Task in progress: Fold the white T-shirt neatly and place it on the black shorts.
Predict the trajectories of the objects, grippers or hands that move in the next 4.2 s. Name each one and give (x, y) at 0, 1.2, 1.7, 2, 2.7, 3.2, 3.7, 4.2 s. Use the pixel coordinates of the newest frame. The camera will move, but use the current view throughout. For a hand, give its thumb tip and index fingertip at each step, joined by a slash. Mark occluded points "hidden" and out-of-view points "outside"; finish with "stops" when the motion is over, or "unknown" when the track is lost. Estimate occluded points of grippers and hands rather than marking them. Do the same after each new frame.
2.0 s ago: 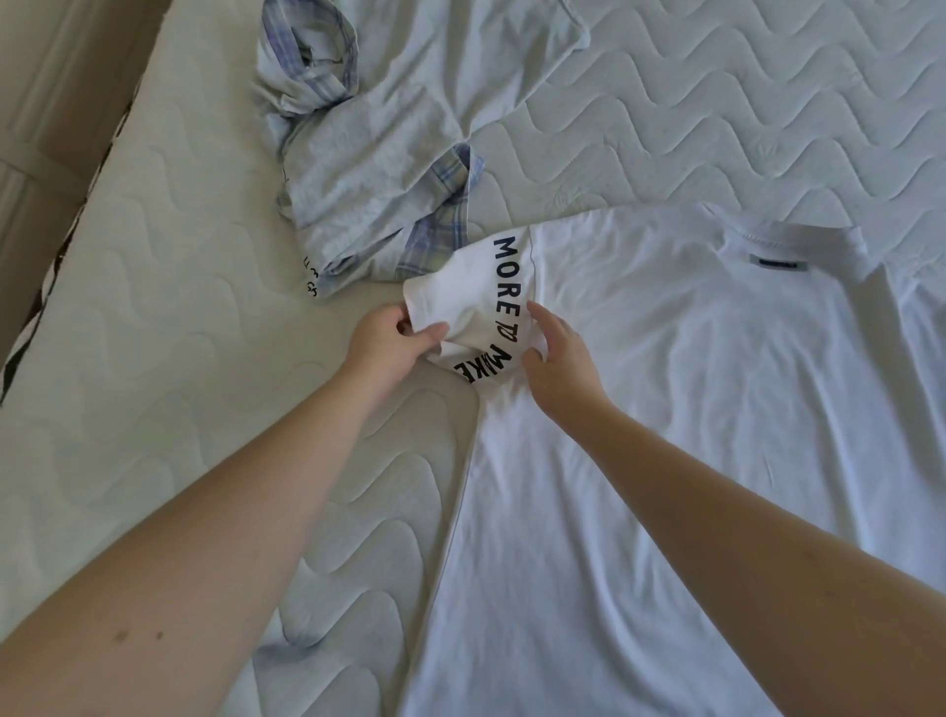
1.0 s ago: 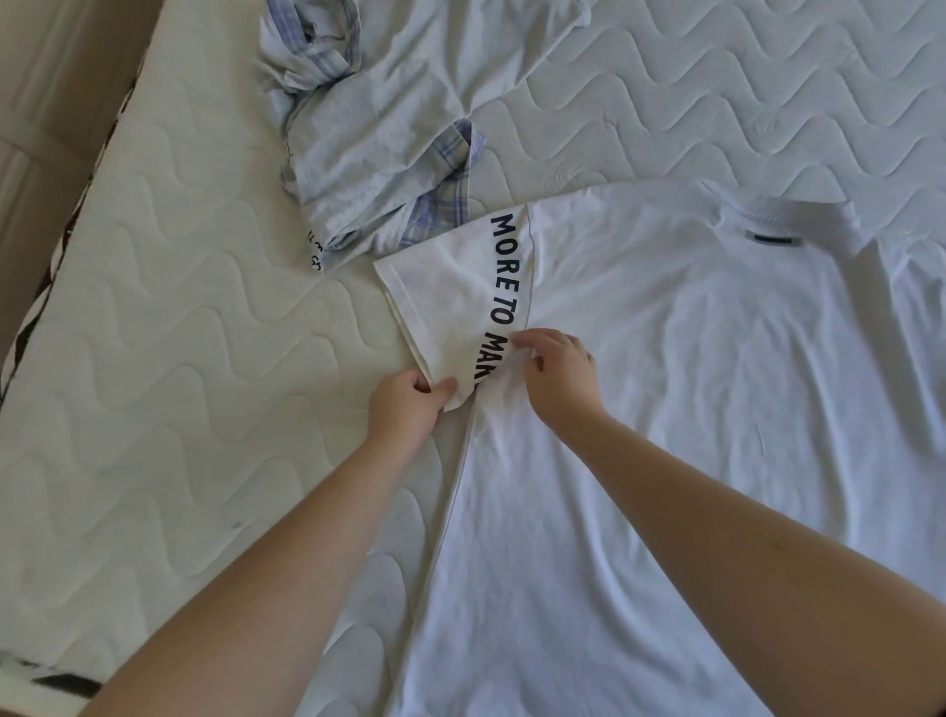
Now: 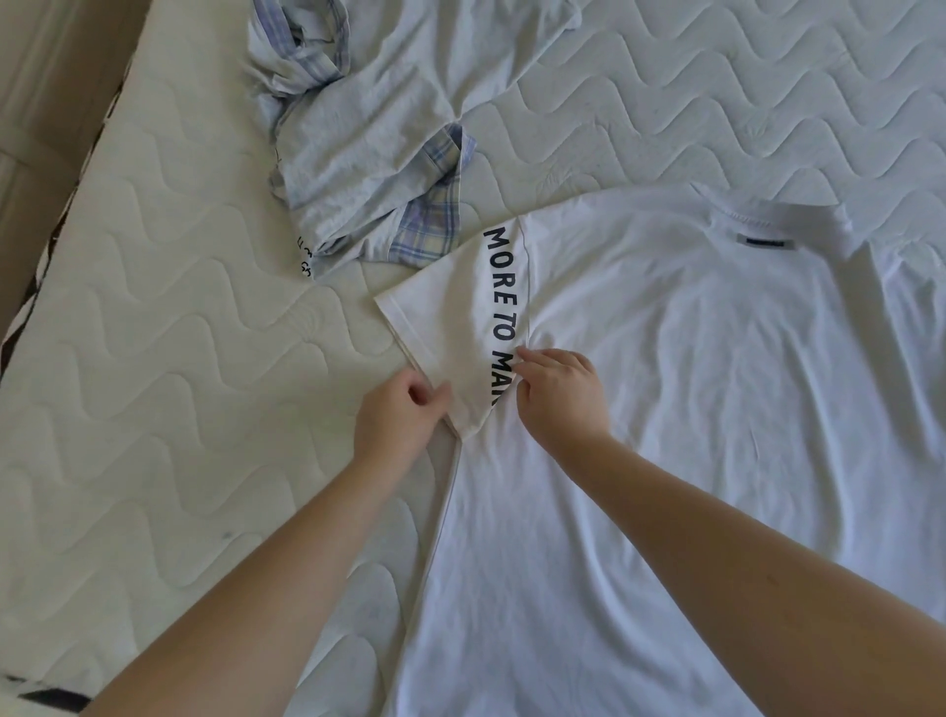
white T-shirt with black lettering: (739, 444) (743, 440) (738, 440) (732, 441) (774, 466) (787, 498) (781, 484) (776, 469)
left hand: (447, 389)/(424, 405) (522, 206)/(510, 200) (469, 272)/(448, 261) (467, 276)/(445, 272) (601, 255)/(613, 257) (660, 224)/(669, 223) (586, 231)/(593, 230) (627, 212)/(617, 191)
right hand: (534, 379)/(516, 369) (519, 349)/(526, 304) (544, 343)/(532, 299) (519, 340)/(503, 303) (566, 312)/(556, 296) (749, 364)/(722, 345) (777, 339)/(724, 351) (743, 355)/(732, 339)

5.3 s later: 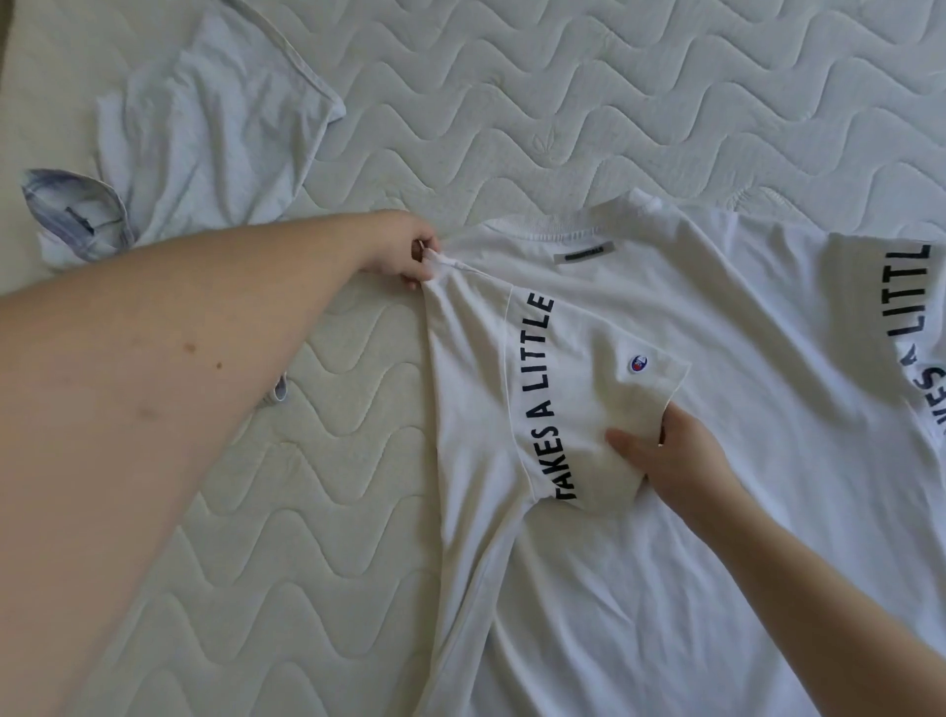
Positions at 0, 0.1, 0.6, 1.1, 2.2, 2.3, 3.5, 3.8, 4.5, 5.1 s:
white T-shirt with black lettering: (680, 495) (681, 495) (689, 512) (700, 563) (709, 705) (712, 685) outside outside (693, 639) (700, 552)
left hand: (432, 278)/(429, 264) (432, 266)/(422, 259) (436, 279)/(410, 271) (444, 590)/(420, 630) outside outside outside outside (444, 636)/(429, 595) (467, 571)/(450, 501)
right hand: (608, 432)/(613, 409) (618, 427)/(621, 412) (651, 426)/(673, 470) (500, 536)/(497, 524) outside outside outside outside (562, 699)/(567, 680) (556, 541)/(543, 518)

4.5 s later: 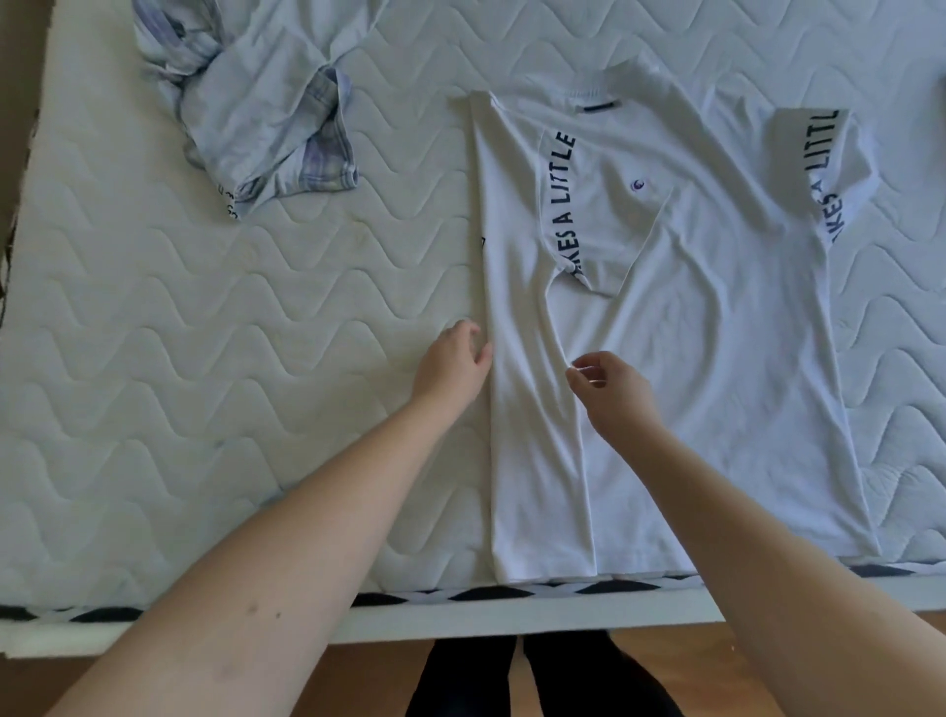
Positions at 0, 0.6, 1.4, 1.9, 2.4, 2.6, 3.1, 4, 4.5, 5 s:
white T-shirt with black lettering: (662, 318) (666, 307) (657, 309) (655, 293) (661, 304) (653, 302) (654, 303) (659, 300) (657, 307) (662, 310)
left hand: (484, 344)/(470, 328) (498, 318)/(488, 272) (485, 203)/(484, 206) (495, 187)/(487, 201) (498, 224)/(488, 223) (502, 252)/(491, 245) (501, 288)/(497, 290) (510, 460)/(507, 462) (518, 552)/(509, 554) (528, 546)/(495, 539)
right hand: (570, 368)/(572, 365) (571, 282)/(561, 273) (500, 122)/(503, 93) (472, 85)/(470, 90) (481, 102)/(485, 112) (482, 95)/(473, 78) (535, 180)/(543, 131) (543, 388)/(552, 386) (563, 527)/(573, 534) (585, 522)/(621, 532)

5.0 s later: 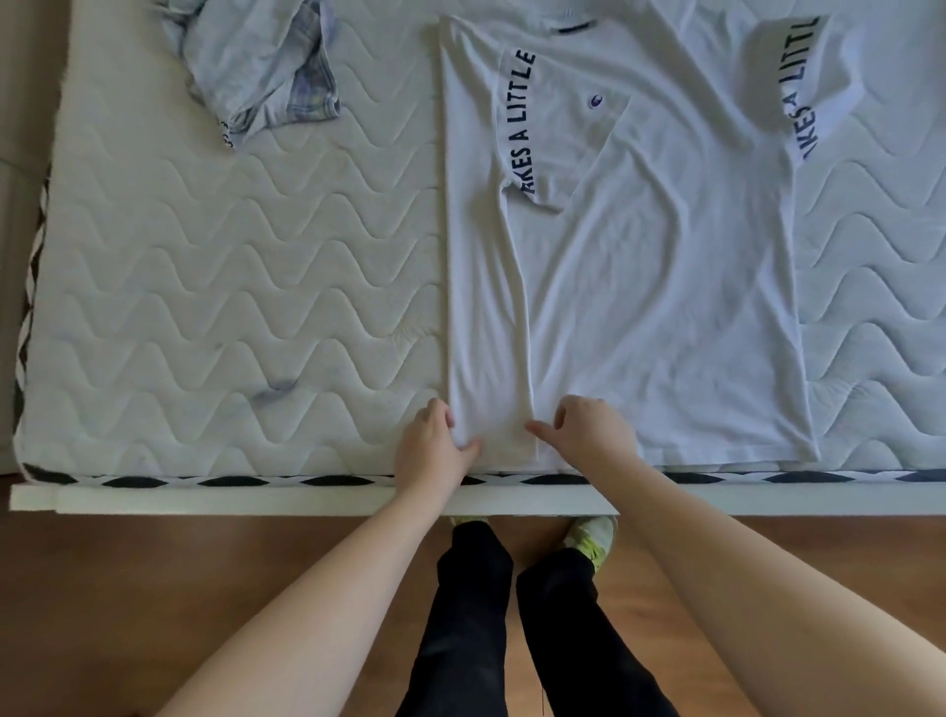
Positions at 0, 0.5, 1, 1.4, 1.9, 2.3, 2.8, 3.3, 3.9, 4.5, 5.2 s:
white T-shirt with black lettering: (624, 229) (625, 235) (625, 235) (623, 251) (603, 243) (615, 230) (618, 225) (616, 214) (602, 210) (582, 229) (587, 236)
left hand: (478, 437)/(448, 429) (497, 314)/(498, 284) (640, 214)/(650, 169) (708, 195)/(729, 134) (723, 172)/(752, 90) (754, 61)/(749, 52) (774, 52)/(780, 47) (798, 15)/(809, 16) (669, 21)/(691, 14) (696, 25)/(672, 30) (724, 13)/outside
right hand: (531, 418)/(565, 430) (618, 304)/(618, 293) (721, 202)/(724, 187) (815, 127)/(844, 121) (818, 91)/(815, 111) (860, 99)/(858, 103) (906, 94)/(941, 85) (831, 100)/(839, 89) (701, 79)/(703, 82) (675, 128)/(677, 119) (674, 157)/(691, 117)

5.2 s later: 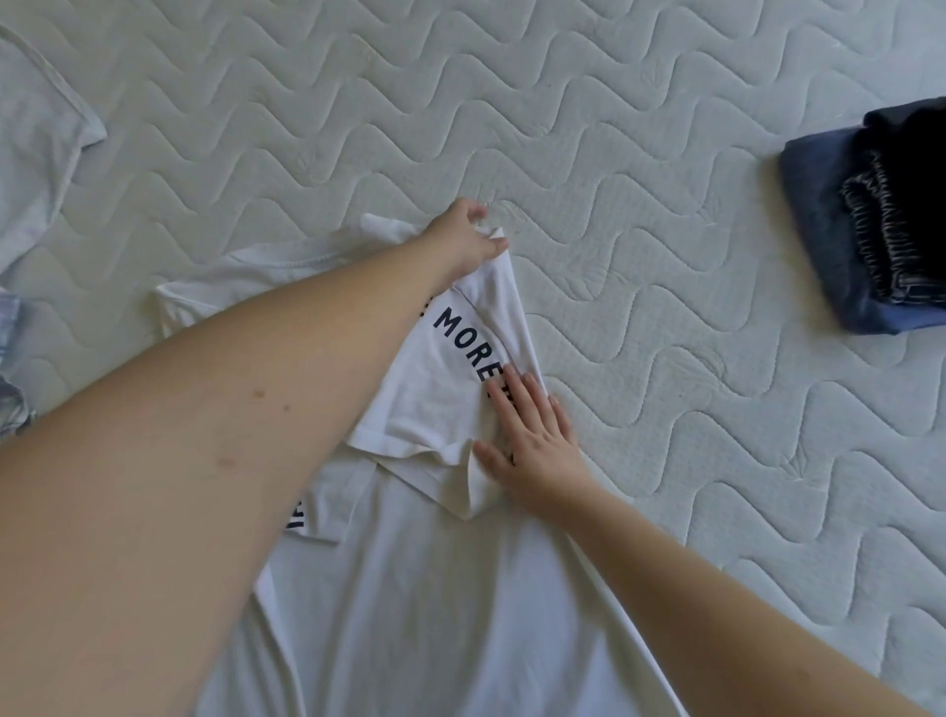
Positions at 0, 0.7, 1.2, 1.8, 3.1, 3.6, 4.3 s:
white T-shirt with black lettering: (406, 517) (403, 538) (396, 558) (382, 576) (368, 610) (349, 603) (342, 603)
left hand: (508, 238)/(485, 213) (437, 369)/(405, 355) (410, 425)/(402, 403) (302, 447)/(269, 437) (500, 676)/(479, 651) outside outside
right hand: (476, 438)/(492, 374) (549, 539)/(585, 483) (602, 607)/(615, 601) (599, 699)/(615, 671) outside outside outside

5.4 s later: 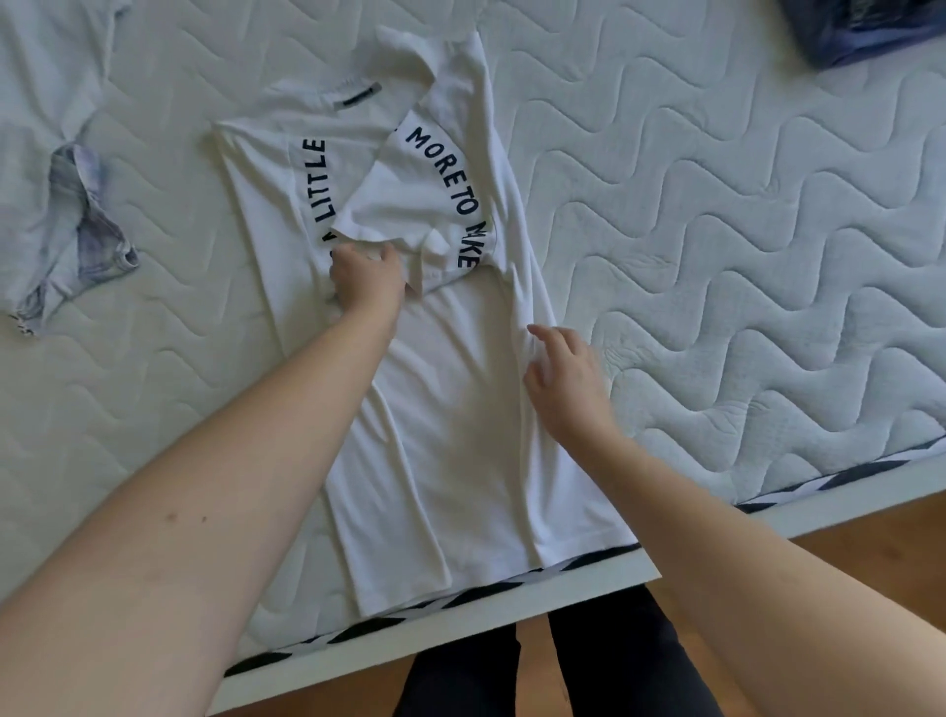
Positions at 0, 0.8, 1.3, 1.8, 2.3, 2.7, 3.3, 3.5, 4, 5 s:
white T-shirt with black lettering: (421, 325) (411, 314) (409, 305) (405, 304) (406, 309) (413, 317) (410, 330) (410, 331) (409, 327) (399, 331)
left hand: (383, 247)/(365, 256) (303, 210)/(308, 211) (358, 222)/(333, 179) (501, 344)/(491, 361) (502, 395)/(482, 393) (546, 479)/(532, 469) (561, 538)/(560, 548) (558, 533)/(559, 541) (562, 533)/(553, 553) (367, 561)/(349, 569)
right hand: (539, 366)/(532, 328) (516, 340)/(520, 315) (521, 332)/(505, 311) (547, 336)/(528, 325) (567, 375)/(537, 352) (583, 442)/(567, 413) (619, 544)/(623, 491) (605, 546)/(622, 491) (642, 531)/(634, 529) (428, 541)/(442, 549)

